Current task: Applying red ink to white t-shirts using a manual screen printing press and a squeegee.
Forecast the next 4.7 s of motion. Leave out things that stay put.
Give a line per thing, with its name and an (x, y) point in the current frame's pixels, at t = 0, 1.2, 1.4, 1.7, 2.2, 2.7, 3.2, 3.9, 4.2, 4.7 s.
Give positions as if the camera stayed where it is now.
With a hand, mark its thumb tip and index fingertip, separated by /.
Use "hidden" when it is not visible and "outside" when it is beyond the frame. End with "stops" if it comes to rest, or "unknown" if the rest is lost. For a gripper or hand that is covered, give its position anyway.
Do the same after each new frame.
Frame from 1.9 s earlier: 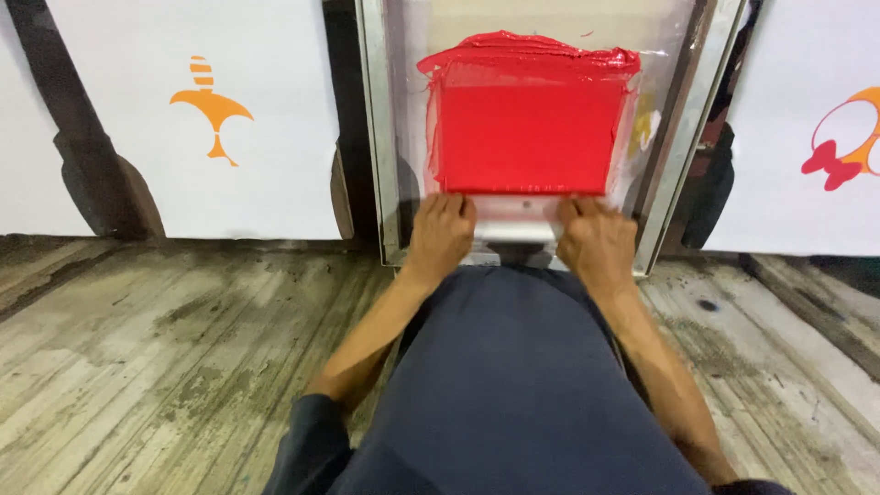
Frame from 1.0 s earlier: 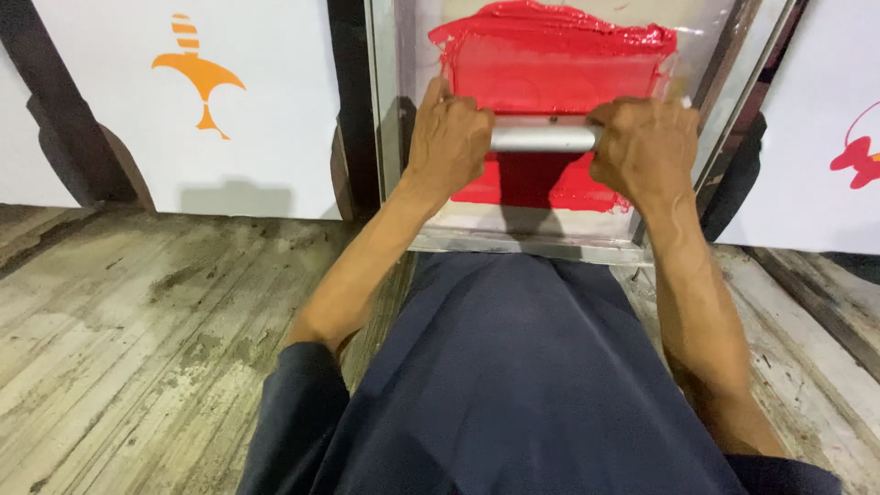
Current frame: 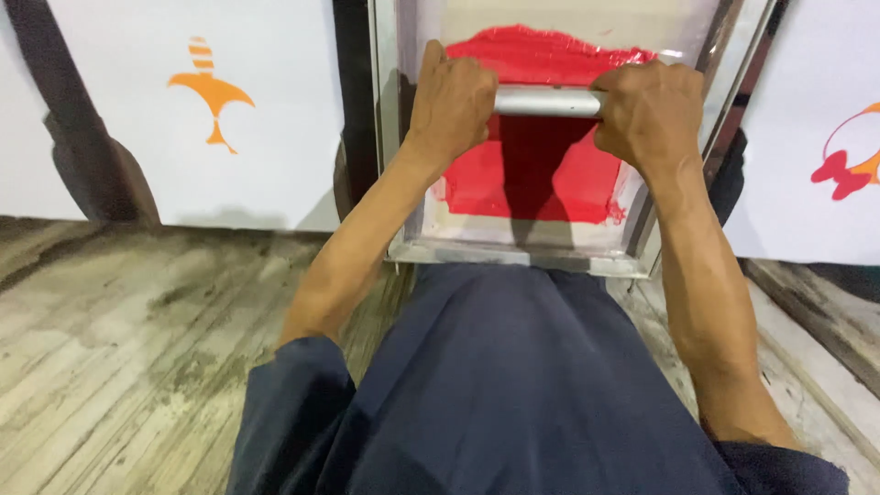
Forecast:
metal-handled squeegee: (546, 100) (553, 121) (545, 86) (552, 76) (541, 100) (553, 124) (623, 189) (679, 197) (679, 223) (706, 235)
metal-framed printing screen with red ink: (547, 117) (547, 117) (547, 117) (547, 117) (547, 117) (547, 117) (549, 120) (549, 134) (545, 155) (541, 156)
left hand: (460, 95)/(471, 112) (462, 116)/(471, 137) (460, 87)/(469, 106) (461, 69)/(472, 87) (471, 110)/(480, 110) (471, 128)/(485, 123) (390, 143)/(374, 122) (372, 143)/(382, 143) (361, 179)/(346, 146) (357, 172)/(351, 146)
right hand: (625, 113)/(606, 101) (643, 127)/(625, 136) (630, 102)/(612, 100) (635, 91)/(617, 85) (619, 131)/(606, 116) (608, 159)/(612, 145) (613, 235)/(651, 207) (636, 238)/(671, 210) (633, 261)/(650, 248) (652, 264)/(675, 277)

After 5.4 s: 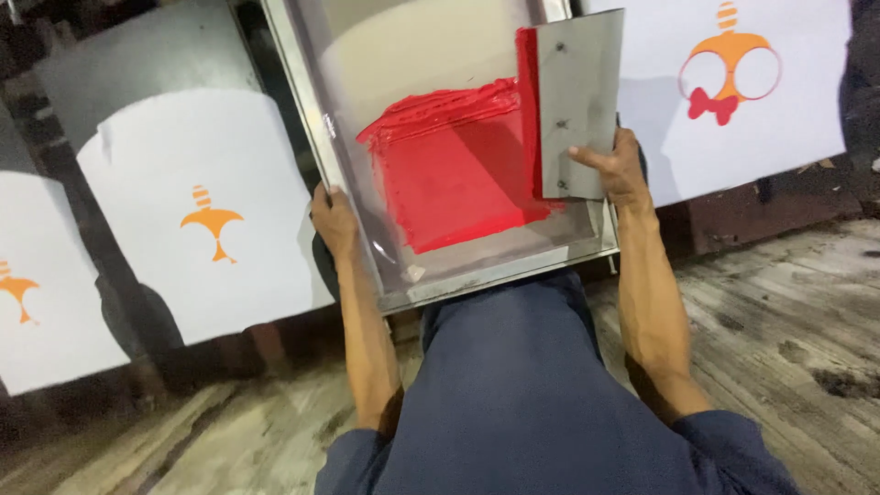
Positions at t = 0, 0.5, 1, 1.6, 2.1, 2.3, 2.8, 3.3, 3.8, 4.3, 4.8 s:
metal-handled squeegee: (571, 110) (503, 98) (437, 106) (427, 102) (456, 164) (470, 206) (443, 100) (458, 172) (450, 127) (449, 141) (469, 195)
metal-framed printing screen with red ink: (447, 144) (460, 143) stops
left hand: (332, 184)/(326, 174) (317, 125)/(317, 134) (309, 113)/(318, 120) (382, 124)/(384, 102) (408, 175)/(410, 172) (416, 211)/(421, 216) (384, 137)/(389, 128) (394, 193)/(405, 194) (383, 148)/(393, 155) (381, 160)/(392, 165) (416, 209)/(414, 203)
right hand: (555, 153)/(573, 141) (533, 132)/(540, 103) (490, 88)/(489, 88) (500, 81)/(494, 91) (512, 153)/(504, 149) (523, 192)/(516, 192) (508, 110)/(494, 95) (512, 152)/(494, 152) (514, 114)/(502, 120) (511, 133)/(492, 127) (527, 192)/(508, 178)

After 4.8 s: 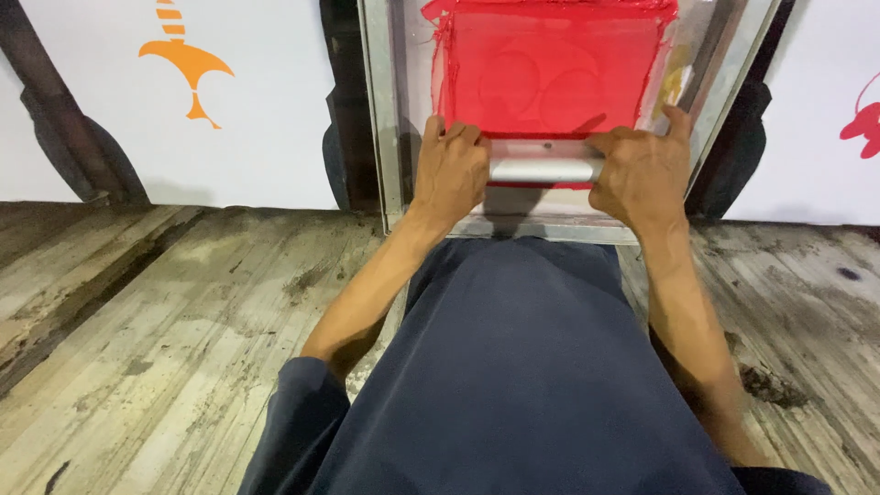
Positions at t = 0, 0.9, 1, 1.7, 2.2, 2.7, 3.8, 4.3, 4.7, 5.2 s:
metal-handled squeegee: (543, 162) (565, 37) (569, 46) (562, 119) (540, 194) (539, 185) (598, 156) (664, 152) (662, 177) (684, 191)
metal-framed printing screen with red ink: (550, 83) (550, 83) (550, 83) (550, 83) (550, 83) (550, 83) (550, 83) (557, 75) (550, 83) (526, 80)
left hand: (474, 160)/(476, 157) (469, 33)/(476, 57) (471, 27)/(478, 53) (470, 108)/(476, 117) (475, 187)/(481, 183) (472, 175)/(479, 179) (407, 133)/(388, 83) (365, 86)/(377, 77) (357, 108)/(334, 76) (339, 122)/(311, 92)
right hand: (609, 179)/(594, 151) (657, 58)/(635, 50) (658, 56)/(635, 33) (636, 123)/(614, 108) (599, 206)/(588, 187) (606, 194)/(589, 175) (627, 214)/(648, 208) (644, 206)/(717, 136) (620, 227)/(667, 176) (625, 235)/(648, 224)

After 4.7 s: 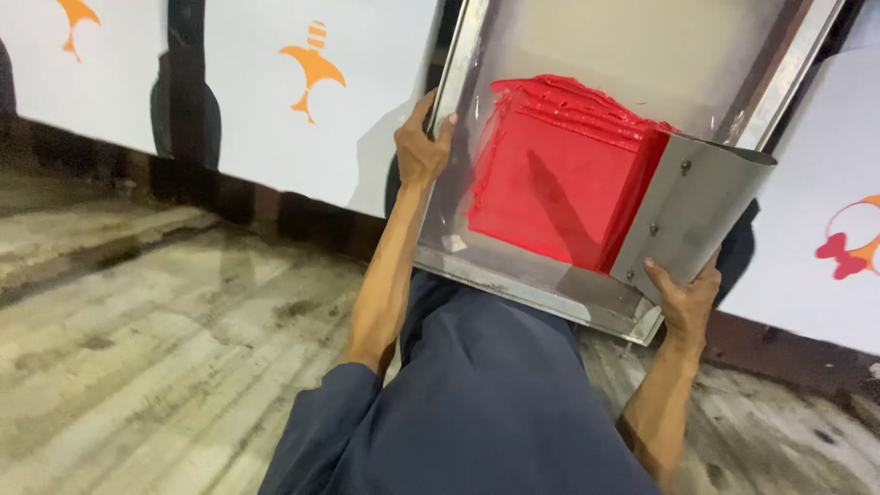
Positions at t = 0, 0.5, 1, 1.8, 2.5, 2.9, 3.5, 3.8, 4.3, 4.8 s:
metal-handled squeegee: (685, 220) (703, 233) (685, 187) (654, 147) (659, 131) (579, 91) (560, 89) (566, 93) (538, 175) (558, 110)
metal-framed printing screen with red ink: (591, 154) (574, 147) (566, 123) (544, 105) (552, 117) stops
left hand: (449, 115)/(436, 92) (430, 122)/(413, 99) (432, 112)/(417, 91) (438, 68)/(424, 57) (448, 47)/(428, 29) (450, 29)/outside (472, 27)/outside (488, 71)/(501, 78) (476, 174)/(482, 163) (486, 105)/(495, 98)
right hand: (645, 257)/(688, 224) (650, 264)/(669, 261) (638, 226)/(657, 231) (628, 199)/(658, 172) (633, 170)/(653, 152) (655, 117)/(641, 108) (624, 119)/(610, 94) (619, 128)/(605, 104) (583, 207)/(580, 187) (602, 150)/(607, 124)

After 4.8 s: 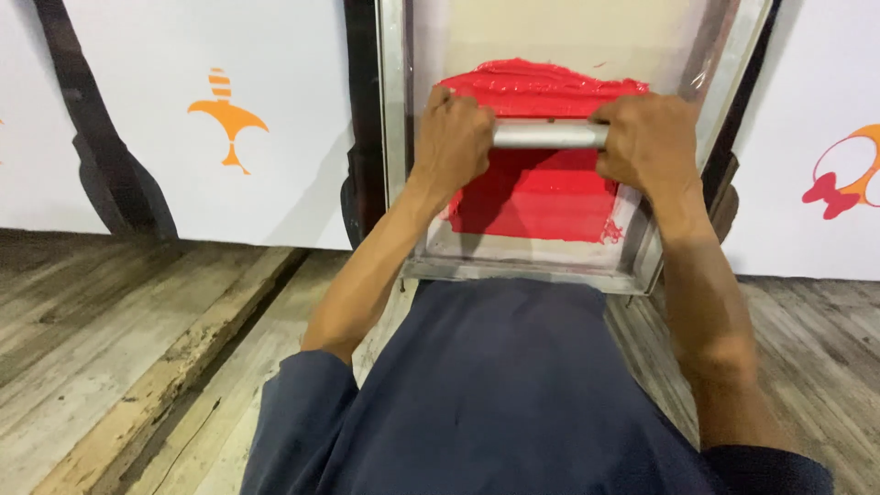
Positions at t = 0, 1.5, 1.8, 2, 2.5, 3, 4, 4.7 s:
metal-handled squeegee: (549, 133) (541, 184) (537, 220) (536, 209) (544, 123) (536, 185) (546, 117) (554, 124)
left hand: (468, 146)/(477, 141) (456, 187)/(473, 191) (469, 227)/(474, 224) (463, 216)/(472, 205) (454, 118)/(468, 128) (451, 187)/(470, 187) (471, 106)/(471, 122) (469, 110)/(472, 122)
right hand: (605, 162)/(606, 134) (625, 187)/(616, 192) (587, 235)/(596, 223) (589, 224)/(607, 209) (621, 139)/(603, 125) (600, 185)/(594, 191) (627, 134)/(608, 130) (636, 135)/(620, 136)

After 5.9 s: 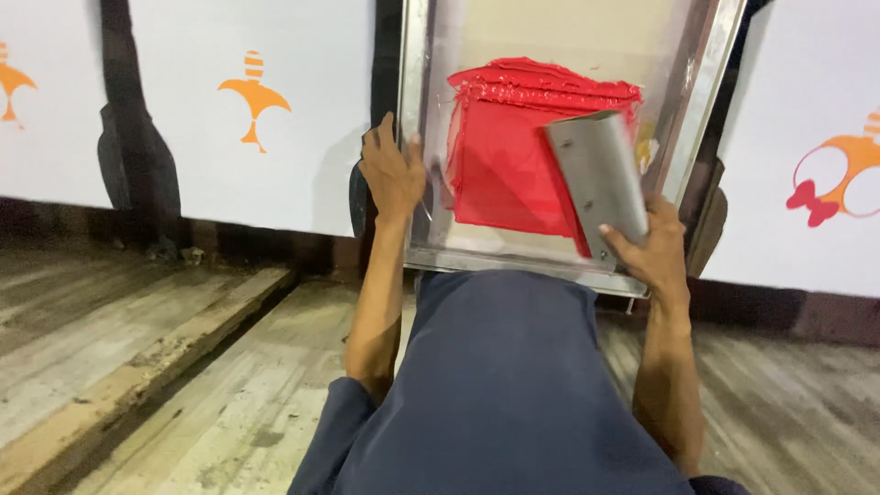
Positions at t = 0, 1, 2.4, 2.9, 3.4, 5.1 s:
metal-handled squeegee: (595, 186) (674, 170) (601, 139) (530, 97) (519, 98) (508, 177)
metal-framed printing screen with red ink: (550, 135) (493, 128) (513, 125) (512, 112) stops
left hand: (416, 138)/(396, 115) (319, 136)/(324, 165) (375, 61)/(376, 78) (458, 105)/(465, 93) (445, 112)/(449, 103) (437, 193)/(442, 176)
right hand: (605, 231)/(630, 208) (638, 220)/(673, 193) (600, 185)/(639, 149) (586, 120)/(588, 108) (590, 125)/(585, 113) (565, 197)/(559, 183)

